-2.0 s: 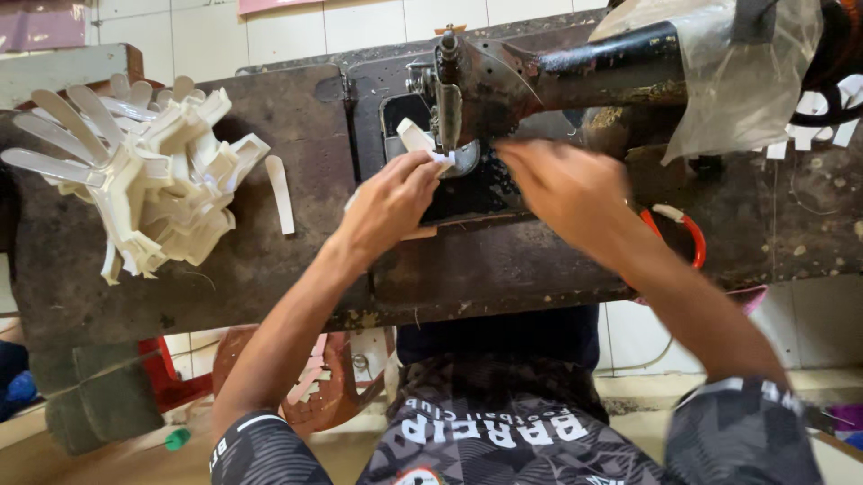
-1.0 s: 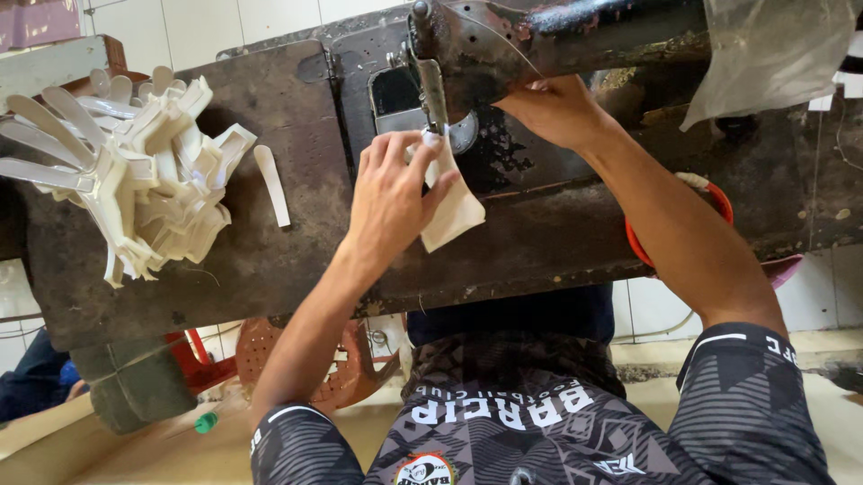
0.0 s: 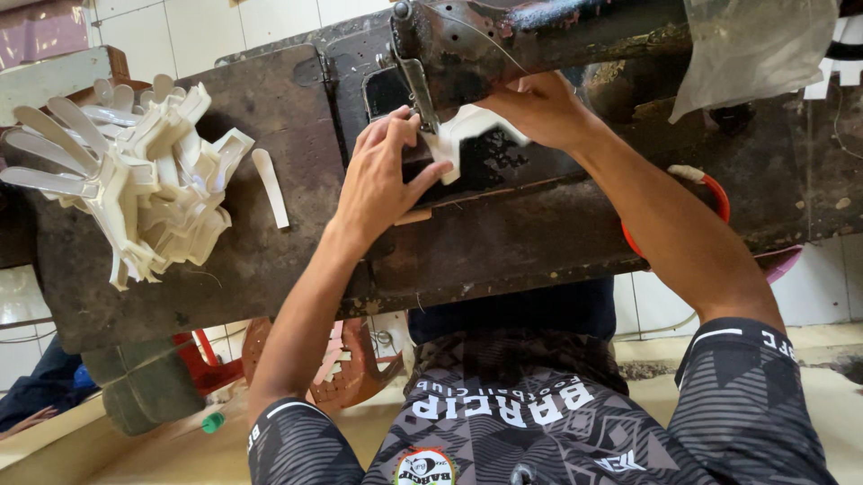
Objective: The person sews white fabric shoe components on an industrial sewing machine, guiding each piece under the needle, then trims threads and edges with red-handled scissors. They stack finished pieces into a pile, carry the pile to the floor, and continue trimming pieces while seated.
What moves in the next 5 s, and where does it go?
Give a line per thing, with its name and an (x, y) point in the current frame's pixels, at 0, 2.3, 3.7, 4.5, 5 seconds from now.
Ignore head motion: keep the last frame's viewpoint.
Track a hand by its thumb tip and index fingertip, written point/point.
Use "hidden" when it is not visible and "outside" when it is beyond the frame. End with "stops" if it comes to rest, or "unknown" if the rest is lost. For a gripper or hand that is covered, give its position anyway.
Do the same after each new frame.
white Y-shaped fabric shoe piece: (465, 125) (474, 167) (441, 226) (408, 221) (432, 204)
white round-tipped fabric strap: (270, 187) (270, 187) (270, 187) (277, 179) (512, 199)
left hand: (445, 166)/(413, 132) (427, 139)/(400, 146) (393, 211)/(379, 227) (285, 205)/(271, 195) (394, 178)/(364, 158)
right hand: (467, 96)/(478, 110) (603, 73)/(603, 45) outside (452, 214)/(454, 189) (507, 197)/(508, 187)

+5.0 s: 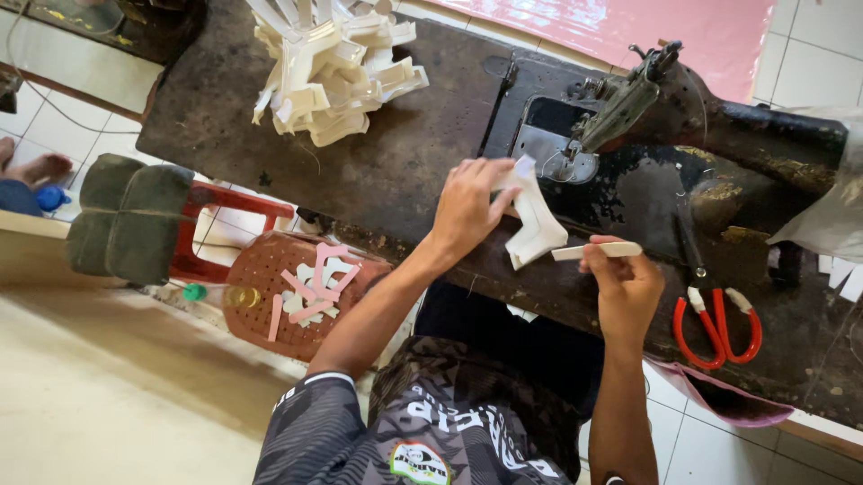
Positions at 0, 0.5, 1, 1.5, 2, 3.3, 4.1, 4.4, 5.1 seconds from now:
white Y-shaped fabric shoe piece: (534, 218) (514, 147) (517, 141) (524, 149) (523, 148) (539, 125) (548, 116) (545, 115) (540, 112)
white round-tipped fabric strap: (596, 251) (610, 249) (636, 202) (606, 176) (600, 178) (605, 174) (596, 172) (591, 174) (604, 171)
left hand: (518, 182)/(506, 154) (544, 181)/(537, 156) (552, 201)/(563, 179) (547, 203)/(552, 186) (547, 204)/(553, 187) (536, 191)/(558, 172) (538, 181)/(555, 165) (538, 181)/(556, 166) (551, 168)/(557, 151)
right hand: (594, 246)/(596, 241) (602, 244)/(608, 237) (628, 200)/(629, 195) (588, 177)/(588, 185) (584, 178)/(584, 188) (728, 208)/(733, 197) (597, 190)/(594, 178) (597, 190)/(592, 176) (599, 159)/(605, 143)

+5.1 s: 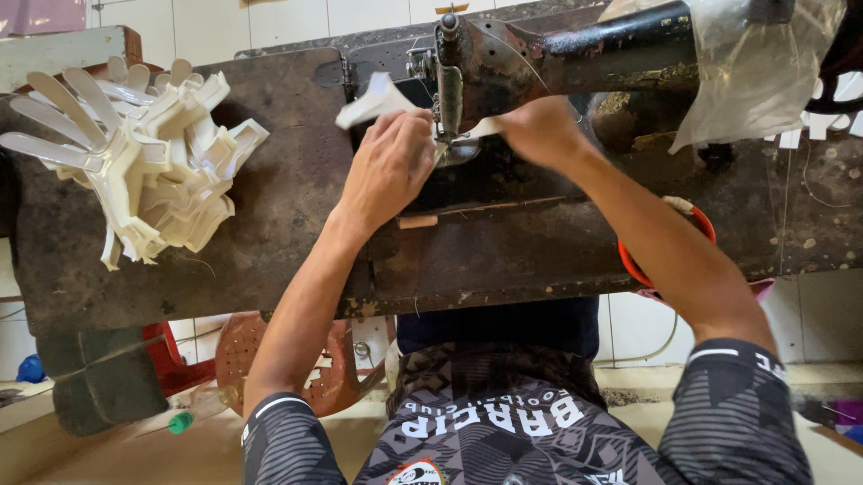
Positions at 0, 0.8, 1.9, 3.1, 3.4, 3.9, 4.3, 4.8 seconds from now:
white Y-shaped fabric shoe piece: (387, 102) (455, 170) (454, 161) (461, 181) (488, 179) (487, 174) (490, 167) (489, 164)
white round-tipped fabric strap: (485, 127) hidden hidden (414, 101) hidden hidden hidden hidden
left hand: (431, 152)/(426, 133) (441, 178)/(444, 160) (435, 165)/(438, 152) (456, 174)/(451, 164) (431, 149)/(427, 135) (421, 151)/(425, 140) stops
right hand: (477, 115)/(474, 96) (478, 97)/(490, 32) (478, 94)/(474, 101) (478, 97)/(470, 84) (477, 97)/(468, 84) (477, 97)/(469, 92) stops

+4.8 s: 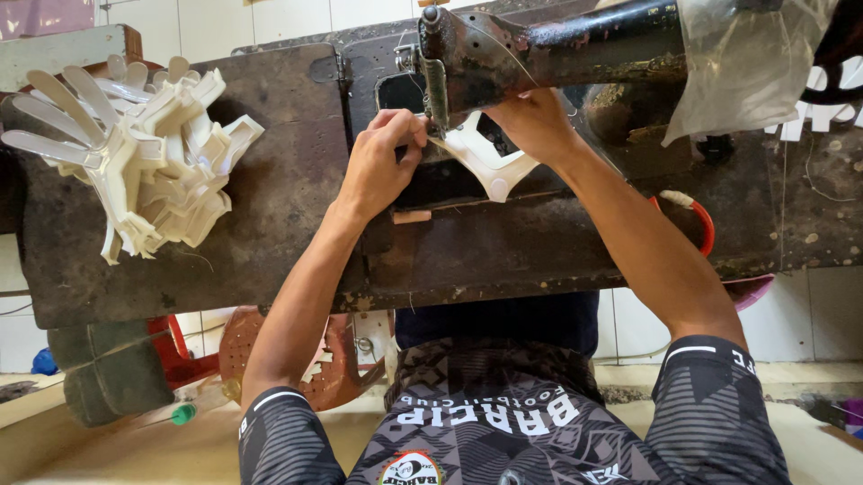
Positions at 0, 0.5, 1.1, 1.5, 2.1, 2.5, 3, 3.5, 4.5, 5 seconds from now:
white Y-shaped fabric shoe piece: (483, 159) (488, 143) (431, 123) (430, 122) (420, 109) (415, 97) (409, 80) (403, 58) (382, 70) (341, 110)
white round-tipped fabric strap: hidden hidden (445, 181) (436, 181) (440, 179) (442, 168) (441, 152) (438, 138) (420, 120) (409, 138)
left hand: (414, 143)/(417, 137) (428, 152)/(416, 143) (440, 154)/(425, 120) (436, 154)/(427, 118) (438, 157)/(426, 118) (439, 172)/(423, 117) (440, 165)/(422, 117) (438, 154)/(427, 118) (435, 148)/(428, 129) (428, 162)/(419, 133)
right hand: (464, 91)/(459, 87) (470, 85)/(461, 71) (474, 81)/(466, 64) (473, 83)/(465, 65) (472, 129)/(483, 134) (471, 167)/(457, 152) (471, 166)/(457, 151) (470, 136)/(470, 126) (472, 106)/(488, 129) (476, 110)/(478, 125)

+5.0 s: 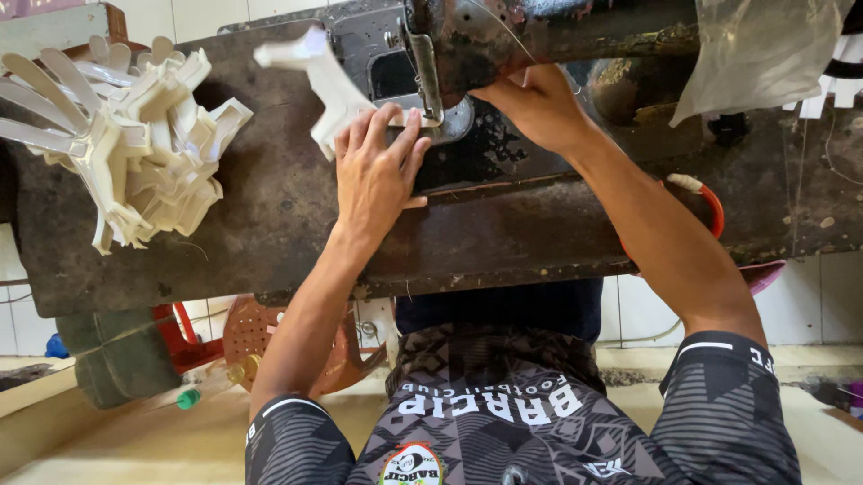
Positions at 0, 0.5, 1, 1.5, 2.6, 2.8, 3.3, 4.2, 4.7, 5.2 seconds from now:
white Y-shaped fabric shoe piece: (332, 89) (335, 190) (438, 214) (452, 198) (448, 154) (441, 148) (432, 142) (370, 86) (372, 81) (385, 130)
white round-tipped fabric strap: (405, 119) (421, 136) (434, 139) (435, 138) hidden hidden hidden hidden hidden (373, 32)
left hand: (425, 144)/(415, 113) (451, 167)/(424, 130) (443, 191)/(439, 162) (446, 179)/(443, 153) (432, 145)/(433, 134) (427, 140)/(429, 128) (457, 155)/(421, 118) (430, 132)/(410, 101) (404, 85)/(399, 60) (387, 83)/(380, 65)
right hand: (474, 88)/(477, 104) (472, 87)/(465, 81) (481, 101)/(471, 98) (470, 146)/(450, 131) (477, 141)/(454, 126) (476, 138)/(455, 125) (479, 138)/(453, 124) (582, 145)/(567, 123) unknown

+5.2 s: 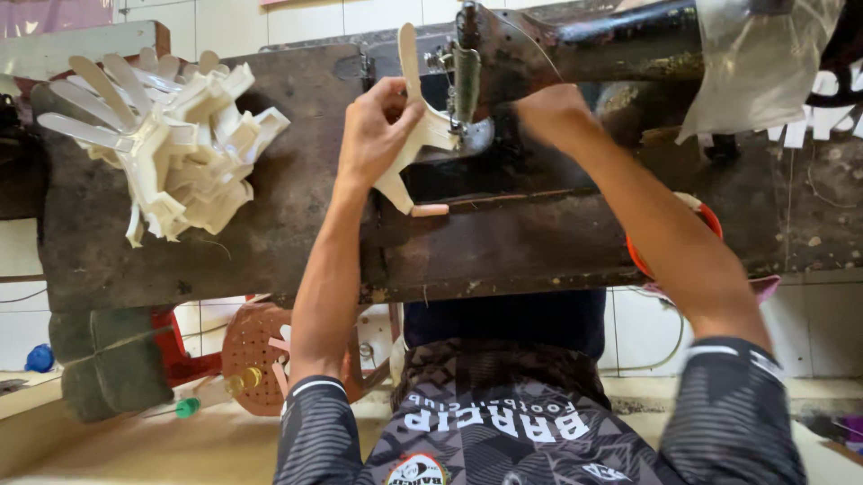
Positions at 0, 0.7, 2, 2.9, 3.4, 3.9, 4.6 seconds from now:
white Y-shaped fabric shoe piece: (411, 145) (337, 110) (375, 210) (376, 265) (386, 303) (338, 338) (291, 336)
white round-tipped fabric strap: (409, 58) (305, 38) (307, 161) (330, 179) (311, 250) (326, 266) (272, 254)
red-handled scissors: (667, 218) (667, 218) (471, 250) (588, 181) stops
left hand: (418, 103)/(411, 88) (324, 72)/(312, 61) (358, 199)/(344, 161) (340, 244)/(391, 188) (332, 270)/(336, 242) (323, 308)/(332, 277) (269, 307)/(280, 261)

